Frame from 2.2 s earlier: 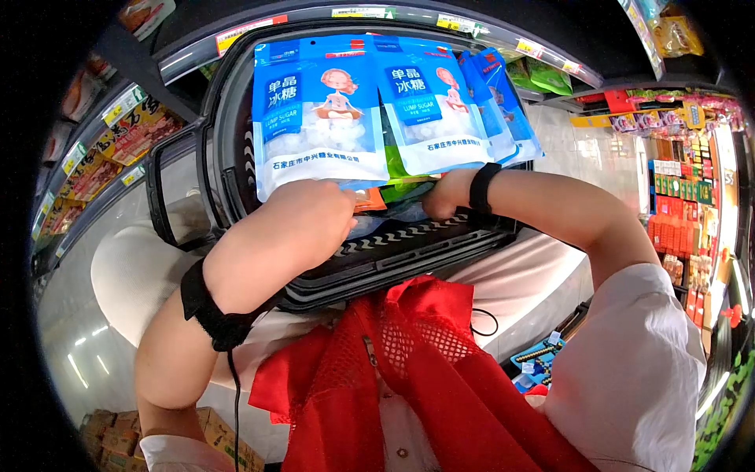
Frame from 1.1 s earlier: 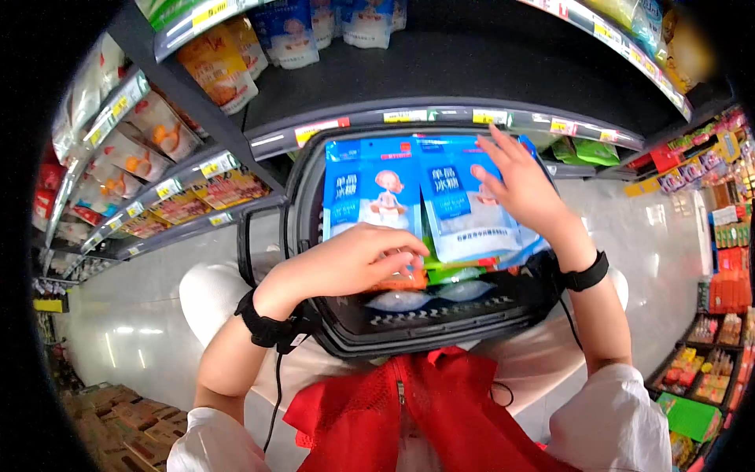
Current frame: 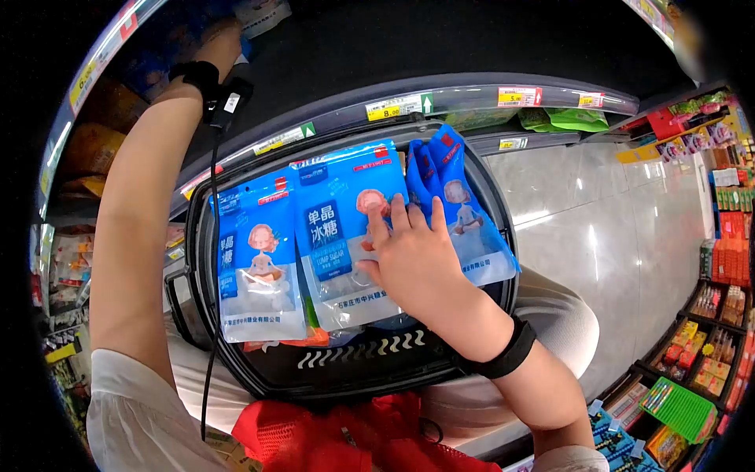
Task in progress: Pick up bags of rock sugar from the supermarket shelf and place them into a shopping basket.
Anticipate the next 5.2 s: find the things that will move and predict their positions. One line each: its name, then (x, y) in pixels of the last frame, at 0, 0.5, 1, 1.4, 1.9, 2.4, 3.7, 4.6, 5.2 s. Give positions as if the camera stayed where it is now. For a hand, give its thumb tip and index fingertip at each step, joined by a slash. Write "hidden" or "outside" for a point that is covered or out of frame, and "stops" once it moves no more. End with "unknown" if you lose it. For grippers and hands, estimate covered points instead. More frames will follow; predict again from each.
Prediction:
light blue rock sugar bag: (239, 50) (209, 99) (202, 222) (213, 192) (196, 287) (242, 262) (264, 248) (261, 323) (281, 378)
left hand: (231, 37)/(239, 20) (169, 112)/(195, 100) (160, 238)/(193, 205) (180, 261)/(202, 220) (194, 317)/(235, 270) (194, 264)/(232, 249) (264, 315)/(263, 276) (251, 365)/(249, 321) (241, 386)/(252, 374)
right hand: (370, 254)/(383, 203) (342, 232)/(362, 169) (324, 302)/(273, 233) (275, 277)/(293, 208) (293, 327)/(245, 312) (288, 293)/(287, 260) (308, 292)/(312, 260) (297, 373)/(291, 332) (316, 376)/(306, 361)

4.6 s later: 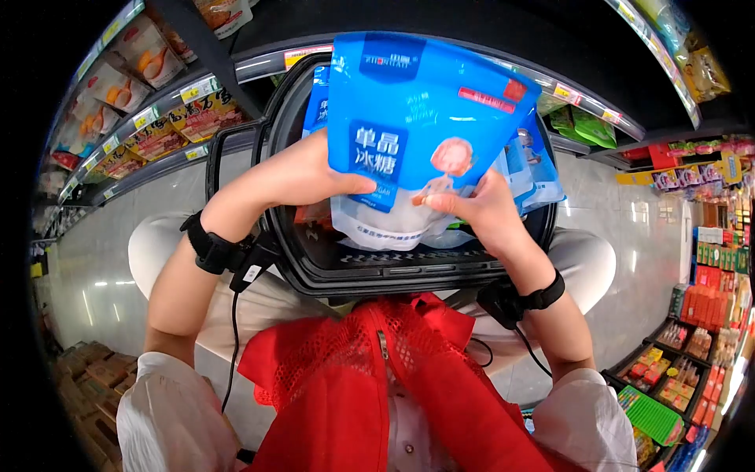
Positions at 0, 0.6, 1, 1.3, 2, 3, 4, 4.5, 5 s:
light blue rock sugar bag: (415, 139) (366, 236) (359, 226) (366, 228) (371, 228) (435, 148) (429, 246) (415, 245) (388, 245)
left hand: (375, 184)/(385, 144) (314, 235)/(332, 224) (310, 213)/(312, 206) (310, 220)/(309, 212) (321, 211)/(320, 206) (388, 212)/(402, 177) (382, 240)/(392, 235) (351, 234)/(347, 235) (325, 227)/(323, 226)
right hand: (430, 200)/(430, 163) (401, 244)/(393, 226) (400, 232)/(402, 216) (408, 237)/(415, 224) (412, 231)/(426, 231) (543, 139)/(512, 118) (479, 246)/(476, 240) (474, 249)/(467, 248) (450, 257)/(444, 251)

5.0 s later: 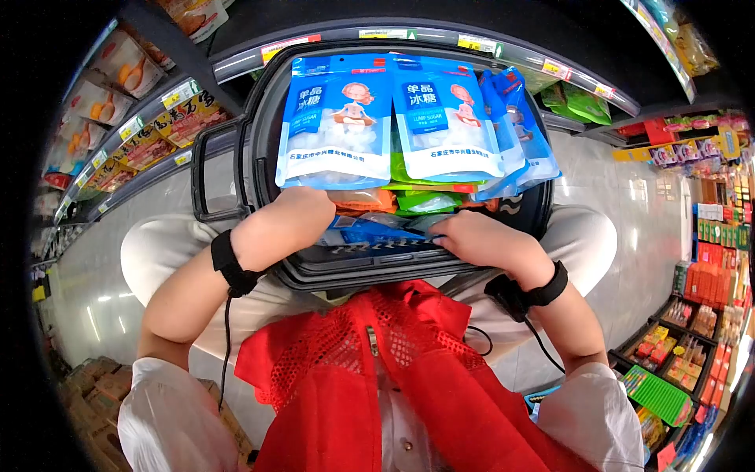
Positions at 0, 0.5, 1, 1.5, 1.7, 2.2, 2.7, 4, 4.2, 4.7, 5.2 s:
dark blue rock sugar bag: hidden hidden outside outside outside outside (418, 32) (417, 55) (423, 90) (418, 96) (399, 106)
left hand: (311, 219)/(309, 219) (315, 238)/(312, 230) (298, 8)/(321, 6) outside outside outside (383, 81)/(389, 76) (383, 96)/(387, 88) (399, 106)/(397, 101) (392, 105)/(392, 103) (384, 89)/(380, 82)
right hand: (442, 241)/(436, 236) (427, 245)/(431, 245) (402, 75)/(392, 78) outside outside outside (469, 51)/(433, 52) (451, 90)/(432, 81) (443, 97)/(428, 98) (436, 113)/(425, 109) (414, 120)/(407, 112)

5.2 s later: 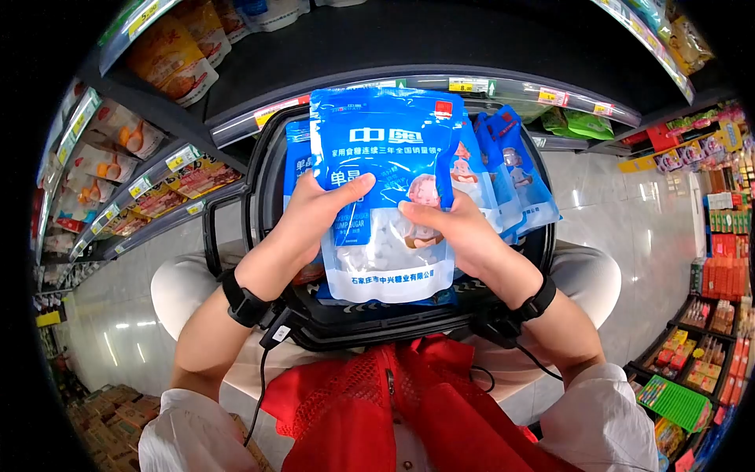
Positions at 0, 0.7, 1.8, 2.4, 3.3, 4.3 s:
dark blue rock sugar bag: (387, 195) (418, 204) (438, 281) (428, 279) (454, 274) (454, 274)
left hand: (372, 174)/(369, 159) (377, 176)/(385, 164) (365, 156)/(384, 150) (361, 157)/(382, 150) (273, 82)/(295, 82) (231, 67)/(258, 60)
right hand: (403, 205)/(399, 191) (445, 218)/(444, 189) (479, 274)/(463, 265) (465, 277)/(448, 270) (349, 81)/(337, 79) (294, 4)/(306, 2)

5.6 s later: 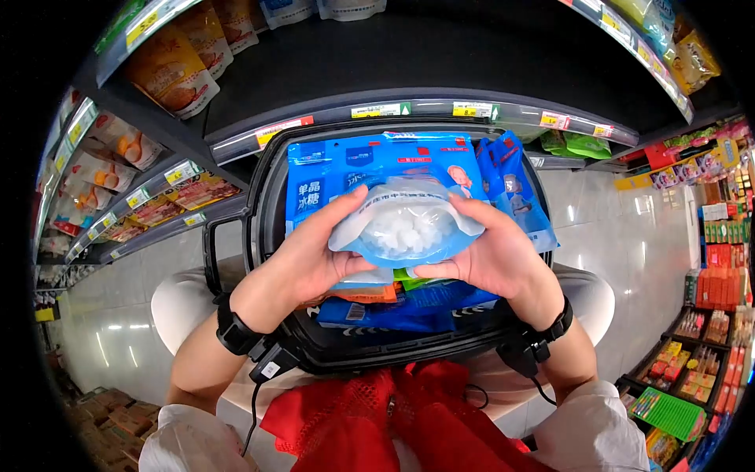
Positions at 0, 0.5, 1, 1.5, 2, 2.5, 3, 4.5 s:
light blue rock sugar bag: (405, 206) (395, 196) (425, 197) (413, 226) (405, 276) (388, 304) (384, 330) (376, 335)
left hand: (358, 188)/(383, 196) (383, 232)/(387, 213) (388, 268)/(391, 221) (392, 244)/(395, 225) (335, 301)/(351, 259) (325, 311)/(339, 278) (329, 320)/(328, 307) (320, 322)/(318, 320)
right hand: (459, 192)/(419, 191) (434, 230)/(416, 215) (450, 223)/(432, 198) (431, 224)/(416, 218) (473, 257)/(461, 238) (445, 297)/(449, 283) (446, 309)/(450, 297) (436, 318)/(437, 319)

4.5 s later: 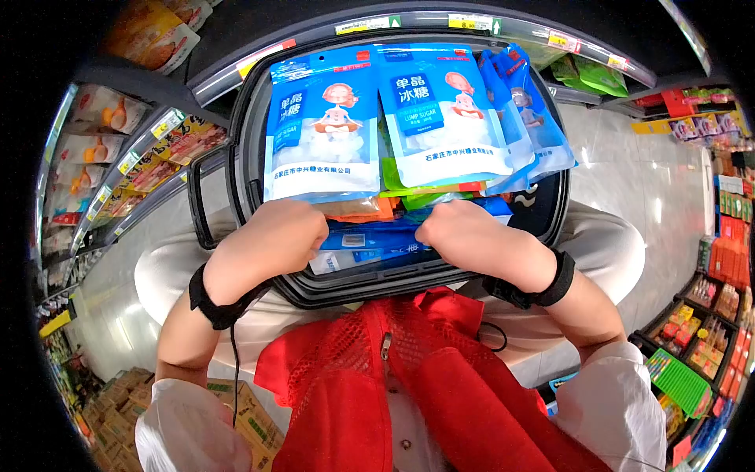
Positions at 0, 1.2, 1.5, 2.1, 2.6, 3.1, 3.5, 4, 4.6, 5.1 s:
dark blue rock sugar bag: outside outside outside outside (378, 15) (400, 109) (390, 83) (386, 112) stops
left hand: (306, 246)/(302, 244) (237, 10)/(267, 1) (209, 19)/(236, 10) (203, 14)/(228, 5) (293, 24)/(326, 24) (347, 100)/(375, 105) (363, 132)/(370, 119) (373, 132)/(375, 122) stops
right hand: (438, 237)/(440, 239) (369, 51)/(357, 32) outside outside outside (437, 64)/(412, 72) (425, 105)/(413, 87) (408, 133)/(396, 122) stops

